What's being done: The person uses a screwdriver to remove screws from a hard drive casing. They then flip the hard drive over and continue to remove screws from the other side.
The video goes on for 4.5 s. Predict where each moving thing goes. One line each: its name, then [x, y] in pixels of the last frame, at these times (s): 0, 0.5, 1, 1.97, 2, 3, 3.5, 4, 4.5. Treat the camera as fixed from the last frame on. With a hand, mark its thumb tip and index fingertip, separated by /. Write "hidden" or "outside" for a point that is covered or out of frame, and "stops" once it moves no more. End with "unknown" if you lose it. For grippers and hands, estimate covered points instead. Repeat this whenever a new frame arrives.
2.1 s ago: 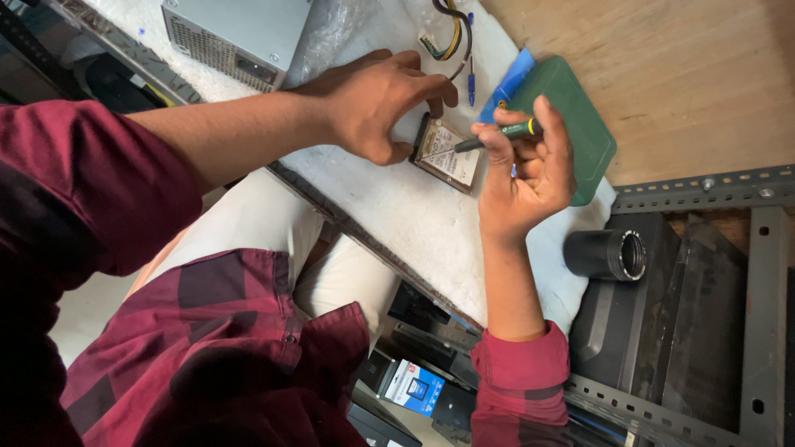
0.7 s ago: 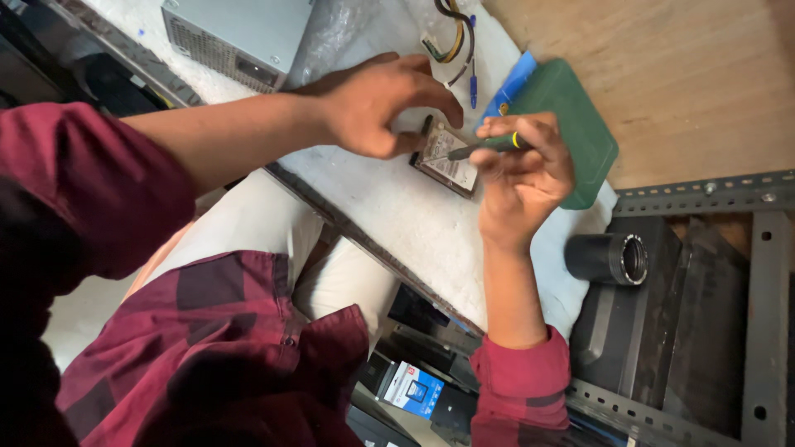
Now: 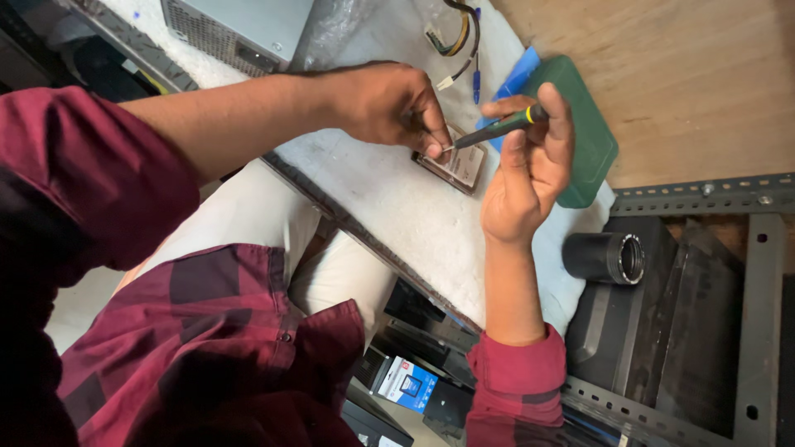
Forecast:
green and yellow precision screwdriver: [494, 129] [483, 138] [510, 137] [528, 133] [516, 138] [382, 129] outside outside [578, 146]
small hard drive with white label: [452, 159] [449, 161] [450, 158] [450, 157] [450, 157] [463, 153] [467, 170] [481, 179] [484, 178]
left hand: [433, 161]/[446, 154] [436, 162]/[447, 155] [403, 157]/[436, 151] [404, 155]/[430, 149] [404, 154]/[428, 149] [428, 165]/[449, 143] [425, 189]/[454, 155] [409, 186]/[474, 117] [430, 179]/[486, 137]
right hand: [515, 140]/[546, 91] [501, 132]/[536, 94] [537, 137]/[578, 110] [523, 145]/[536, 109] [513, 147]/[523, 108] [328, 125]/[325, 82] outside outside [586, 116]/[634, 78]

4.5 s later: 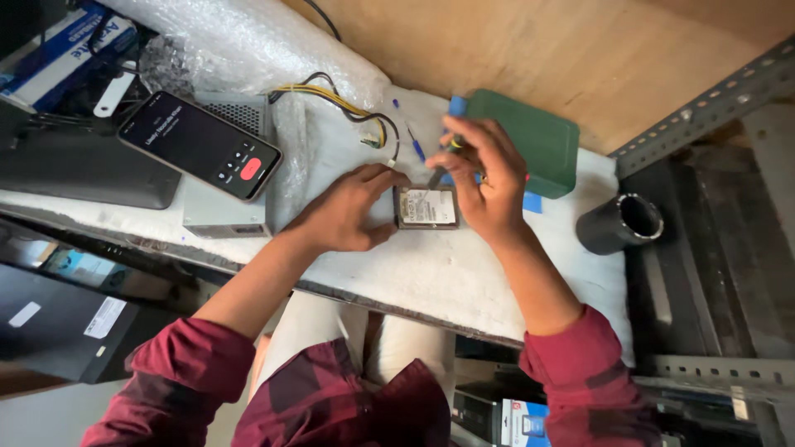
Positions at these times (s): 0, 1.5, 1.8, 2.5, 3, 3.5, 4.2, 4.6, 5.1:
green and yellow precision screwdriver: [443, 164] [412, 179] [413, 176] [415, 180] [416, 187] [426, 173] [503, 146] [547, 131] [492, 150]
small hard drive with white label: [426, 207] [423, 206] [422, 202] [423, 208] [422, 210] [422, 207] [407, 191] [447, 211] [437, 213]
left hand: [392, 229]/[408, 182] [399, 209]/[407, 206] [400, 209]/[405, 198] [405, 221]/[405, 204] [389, 231]/[400, 216] [387, 229]/[393, 218] [469, 230]/[473, 227] [454, 235]/[475, 181] [419, 235]/[436, 186]
right hand: [437, 143]/[441, 110] [414, 181]/[408, 148] [403, 201]/[410, 148] [406, 198]/[411, 154] [411, 190]/[408, 159] [435, 164]/[431, 133] [548, 123]/[552, 99] [542, 128]/[554, 101] [495, 142]/[502, 117]

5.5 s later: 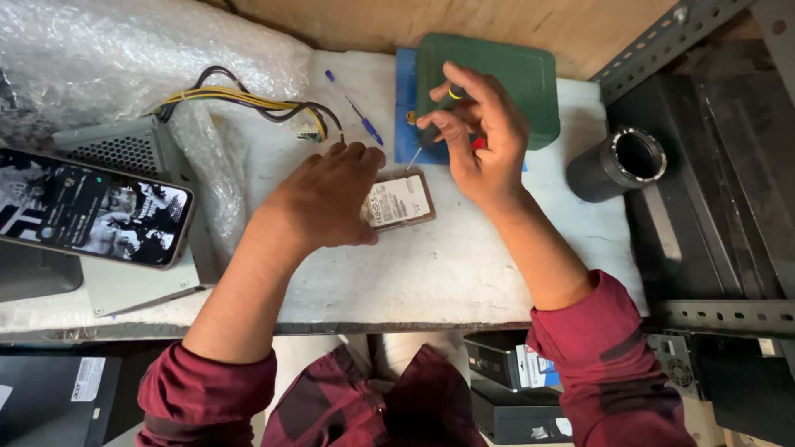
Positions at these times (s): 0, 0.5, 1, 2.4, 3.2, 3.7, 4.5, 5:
green and yellow precision screwdriver: [437, 124] [408, 142] [383, 145] [419, 147] [426, 161] [458, 166] [446, 166] [441, 168]
left hand: [370, 239]/[376, 168] [337, 225]/[336, 187] [330, 216]/[333, 185] [362, 240]/[351, 187] stops
right hand: [437, 111]/[448, 68] [407, 136]/[418, 87] [392, 142]/[399, 96] [412, 146]/[417, 106] [408, 184]/[420, 127] [435, 176]/[482, 123] [422, 174]/[461, 122] [414, 178]/[457, 125]

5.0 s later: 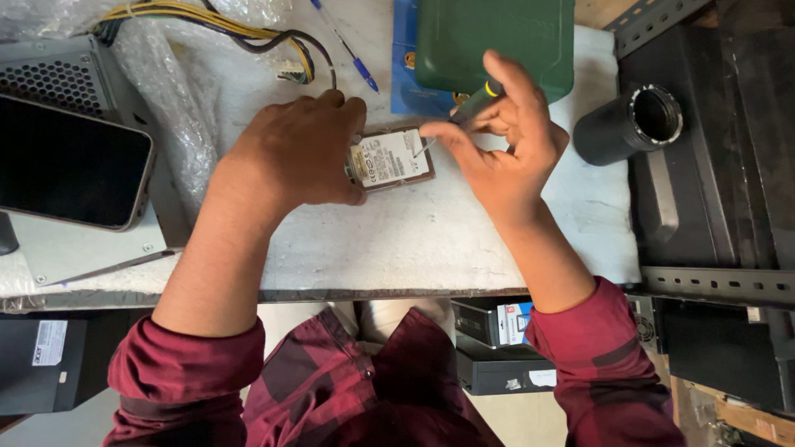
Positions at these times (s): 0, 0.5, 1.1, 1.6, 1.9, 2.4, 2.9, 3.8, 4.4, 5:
green and yellow precision screwdriver: [465, 112] [452, 121] [461, 118] [467, 114] [467, 115] [474, 106] [417, 133] [487, 120] [483, 112] [502, 121]
small hard drive with white label: [391, 156] [391, 158] [391, 158] [393, 158] [393, 157] [394, 158] [386, 164] [384, 177] [393, 170] [380, 176]
left hand: [356, 199]/[348, 130] [355, 198]/[349, 130] [356, 202]/[350, 133] [356, 197]/[351, 127] [356, 199]/[350, 132] [354, 201]/[350, 132] [352, 203]/[355, 128] [372, 154]/[364, 112] [362, 213]/[367, 130] [359, 220]/[352, 131]
right hand: [428, 122]/[493, 55] [432, 129]/[468, 70] [442, 123]/[476, 71] [447, 121]/[493, 74] [448, 126]/[494, 74] [444, 125]/[509, 62] [408, 177]/[455, 74] [476, 136]/[497, 115] [449, 101]/[455, 90] [387, 95]/[378, 78]

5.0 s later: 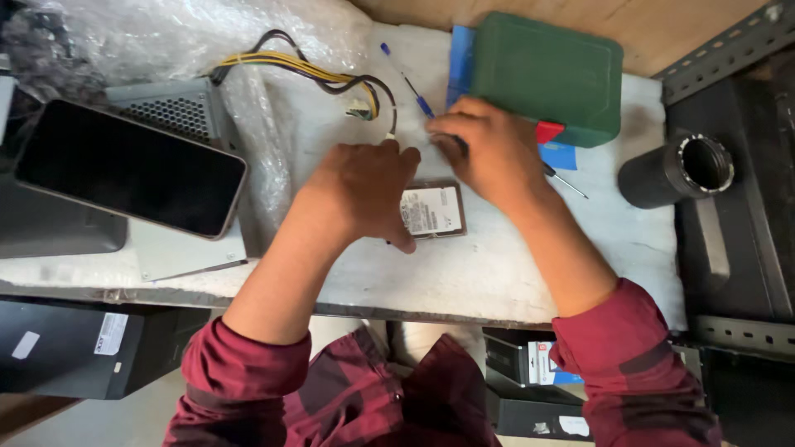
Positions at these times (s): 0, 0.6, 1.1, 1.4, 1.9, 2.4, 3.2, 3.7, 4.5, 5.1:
green and yellow precision screwdriver: [547, 170] [523, 131] [492, 103] [480, 140] [498, 175] [501, 191] [498, 179] [502, 174] [497, 178] [499, 180]
small hard drive with white label: [426, 211] [425, 212] [428, 210] [430, 209] [430, 206] [425, 193] stops
left hand: [404, 251]/[405, 168] [406, 252]/[416, 178] [407, 254]/[419, 176] [399, 246]/[415, 176] [399, 242]/[414, 173] [395, 226]/[406, 156] stops
right hand: [440, 139]/[433, 124] [514, 140]/[527, 125] [478, 126]/[518, 40] [467, 166]/[488, 105] [493, 196]/[534, 173] [493, 217]/[525, 182] [467, 193]/[477, 183] [473, 184]/[485, 175] [468, 195]/[470, 184] [482, 192]/[463, 186]

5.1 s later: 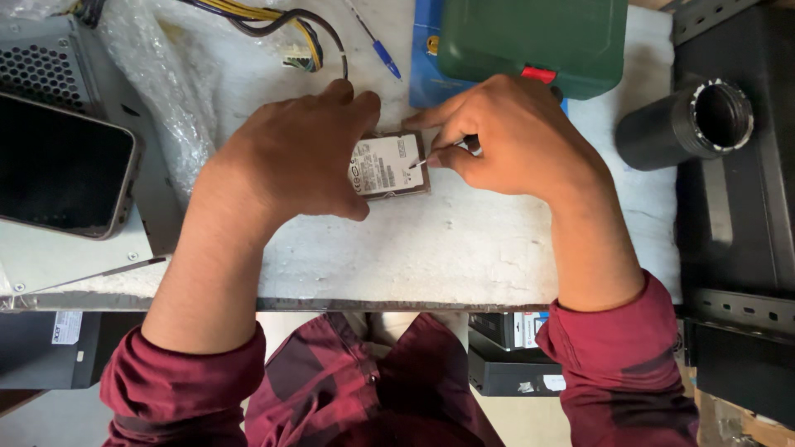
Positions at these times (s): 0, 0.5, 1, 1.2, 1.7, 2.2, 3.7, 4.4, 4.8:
green and yellow precision screwdriver: [471, 144] [461, 145] [459, 144] [457, 146] [459, 145] [450, 149] [451, 150] [459, 147] [461, 155]
right hand: [452, 159]/[429, 152] [444, 159]/[424, 153] [436, 162]/[426, 150] [431, 163]/[426, 150] [443, 163]/[434, 153] [448, 164]/[428, 153] [440, 163]/[433, 153] [439, 167]/[426, 152] [434, 168]/[451, 167]

